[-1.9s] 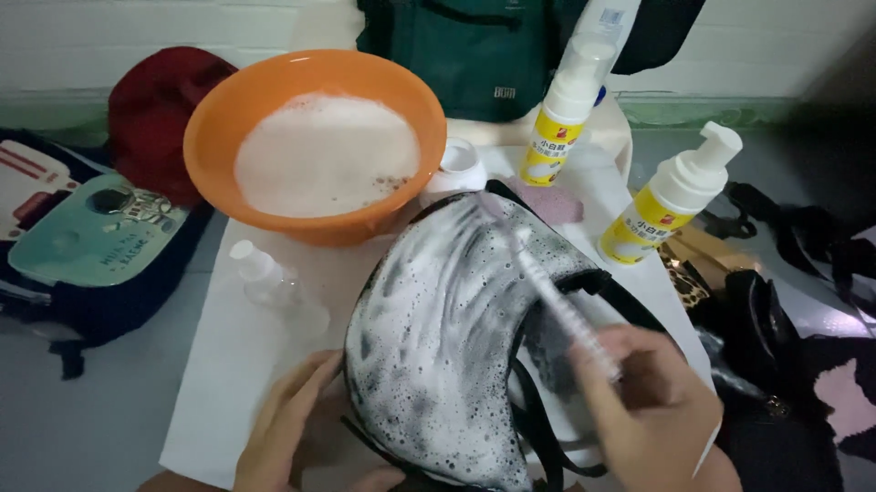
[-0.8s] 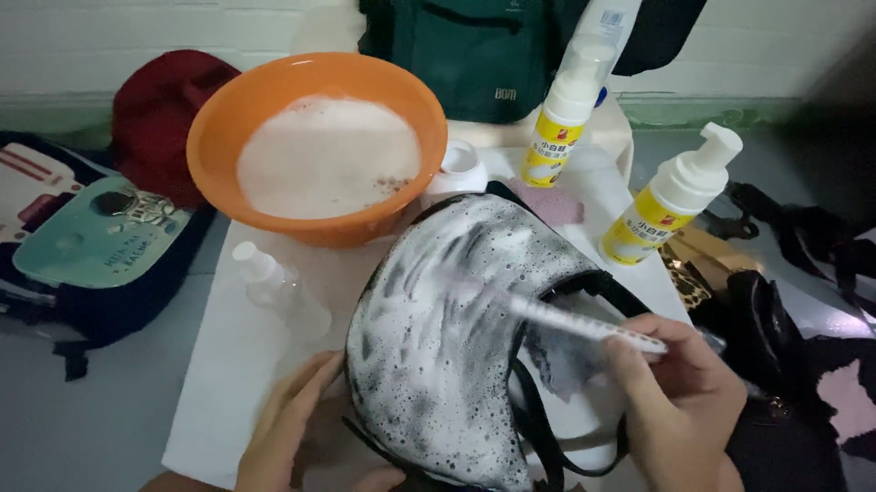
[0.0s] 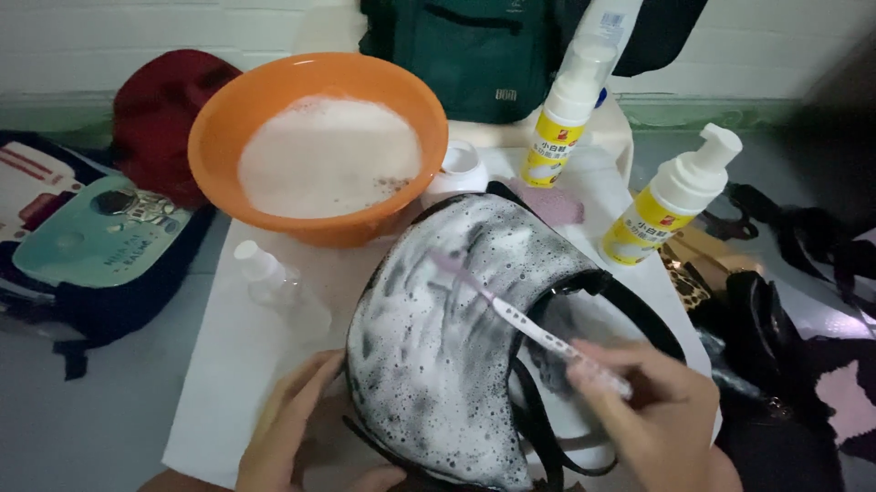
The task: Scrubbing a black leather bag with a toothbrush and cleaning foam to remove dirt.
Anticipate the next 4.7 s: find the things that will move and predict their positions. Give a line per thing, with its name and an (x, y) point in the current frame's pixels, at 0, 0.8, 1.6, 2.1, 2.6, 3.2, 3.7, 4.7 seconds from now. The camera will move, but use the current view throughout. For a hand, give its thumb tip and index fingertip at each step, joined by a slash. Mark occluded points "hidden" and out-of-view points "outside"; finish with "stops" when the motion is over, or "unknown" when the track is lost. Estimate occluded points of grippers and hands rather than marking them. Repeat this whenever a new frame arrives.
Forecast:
pink and white toothbrush: (530, 327) (561, 319) (520, 349) (530, 366) (534, 318) (520, 335) (551, 294) (562, 378)
left hand: (406, 476)/(349, 359) (406, 476)/(348, 361) (402, 475)/(346, 361) (398, 474)/(348, 364) (397, 480)/(343, 363) (359, 440)/(349, 362) (400, 476)/(347, 364) (393, 469)/(349, 364)
right hand: (576, 374)/(578, 345) (591, 380)/(603, 376) (566, 391)/(577, 382) (586, 382)/(585, 364) (587, 364)/(583, 349) (571, 373)/(570, 350) (581, 356)/(583, 341) (603, 414)/(621, 425)

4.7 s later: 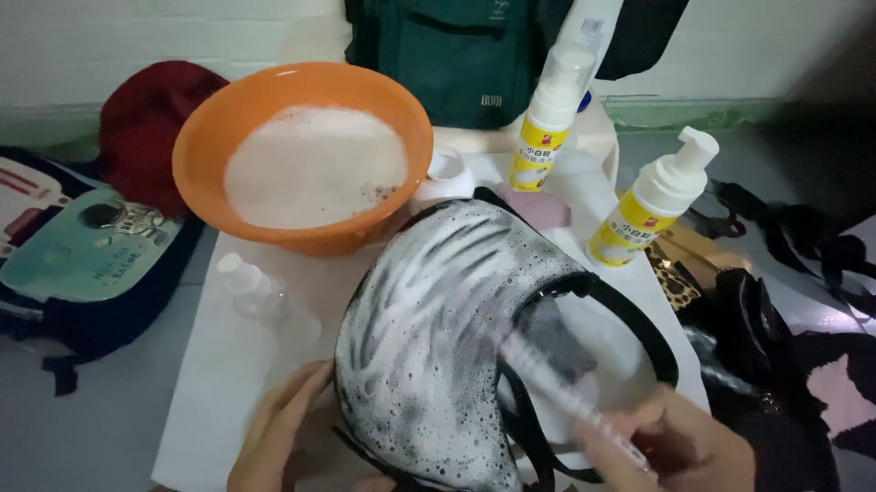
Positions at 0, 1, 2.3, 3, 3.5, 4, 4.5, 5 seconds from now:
pink and white toothbrush: (547, 381) (599, 345) (528, 326) (490, 405) (482, 340) (464, 365) (470, 359) (525, 291)
left hand: (382, 478)/(335, 373) (318, 384)/(340, 376) (383, 484)/(336, 378) stops
right hand: (589, 416)/(607, 426) (630, 418)/(638, 422) (587, 374)/(586, 361) (565, 378)/(555, 353) (554, 362)/(543, 343) (546, 363)/(538, 340) (544, 366)/(540, 339) (558, 351)/(560, 343)

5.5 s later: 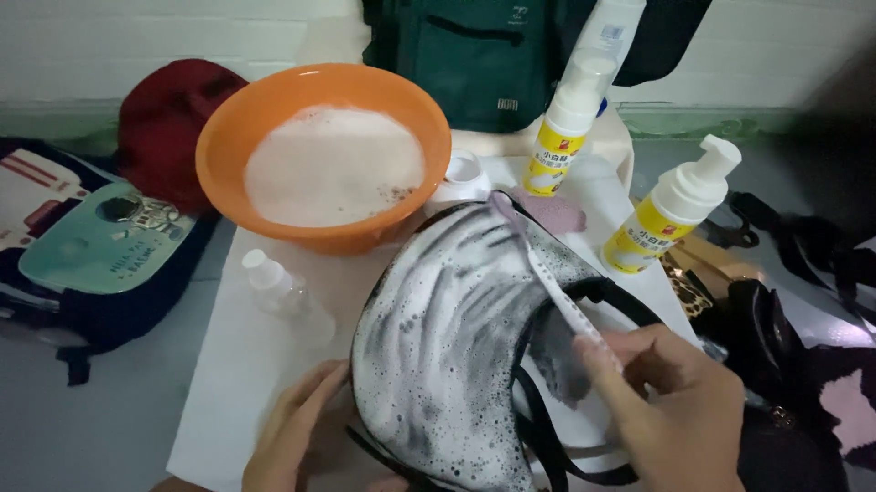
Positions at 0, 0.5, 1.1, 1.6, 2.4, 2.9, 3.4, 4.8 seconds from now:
pink and white toothbrush: (560, 297) (543, 300) (535, 345) (598, 328) (568, 404) (574, 407) (599, 356) (550, 317)
left hand: (390, 474)/(355, 376) (352, 402)/(363, 373) (377, 470)/(346, 371) (375, 468)/(349, 370) (388, 474)/(349, 372) (396, 477)/(352, 375) stops
right hand: (579, 360)/(581, 358) (578, 359)/(580, 355) (590, 409)/(589, 393) (619, 403)/(625, 413) (638, 435)/(641, 435) (672, 433)/(669, 415) (675, 413)/(675, 388) (615, 385)/(607, 363)

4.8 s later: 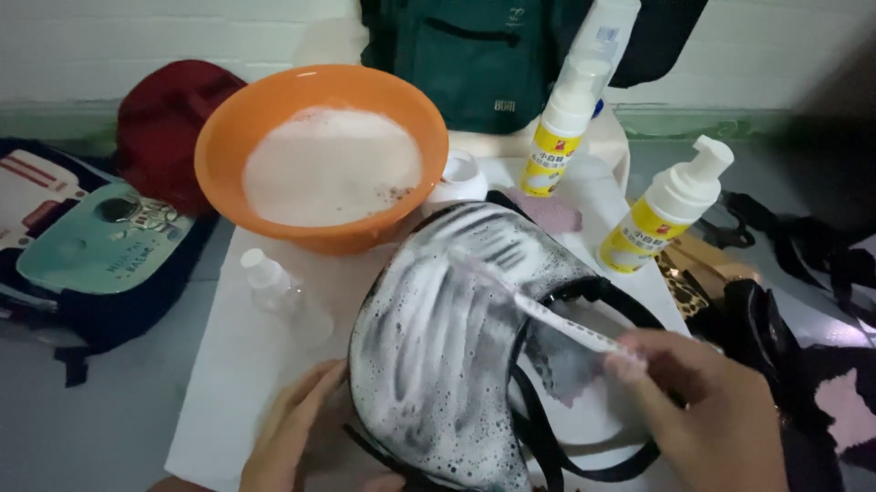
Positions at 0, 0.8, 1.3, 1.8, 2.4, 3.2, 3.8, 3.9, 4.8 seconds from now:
pink and white toothbrush: (547, 316) (524, 354) (539, 345) (564, 361) (596, 370) (588, 423) (543, 432) (551, 389) (561, 343)
left hand: (394, 479)/(347, 371) (380, 473)/(351, 378) (365, 457)/(351, 368) (334, 379)/(357, 380) (374, 466)/(351, 371) (370, 464)/(350, 377) (374, 466)/(352, 376) (394, 479)/(351, 378) (371, 460)/(356, 374)
right hand: (612, 383)/(604, 362) (598, 401)/(599, 380) (611, 412)/(618, 396) (640, 417)/(646, 401) (667, 433)/(655, 403) (687, 428)/(669, 408) (639, 426)/(625, 403) (633, 415)/(622, 400) (621, 408)/(617, 388)

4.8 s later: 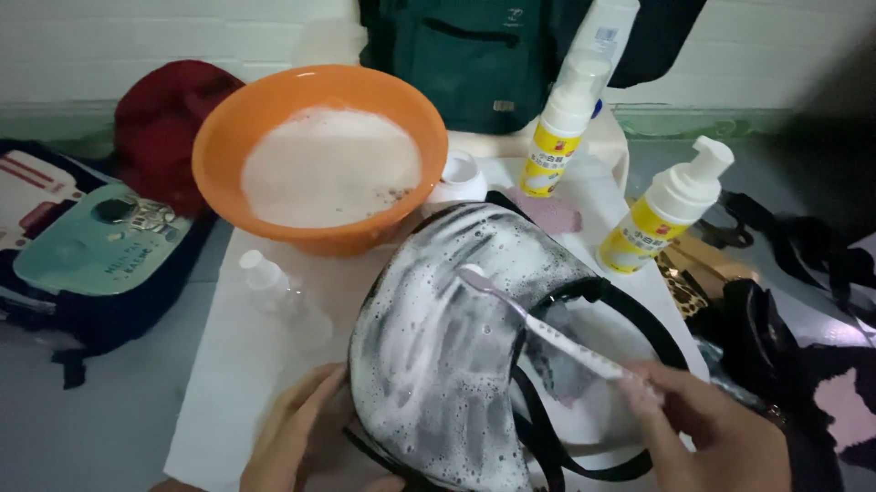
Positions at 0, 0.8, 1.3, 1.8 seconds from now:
pink and white toothbrush: (558, 340) (577, 406) (605, 370) (584, 333)
left hand: (369, 458)/(354, 373) (373, 470)/(347, 374) (327, 386)/(345, 378) (329, 381)/(349, 381)
right hand: (618, 405)/(615, 384) (646, 460)/(649, 448) (686, 453)/(665, 419) (614, 408)/(623, 401)

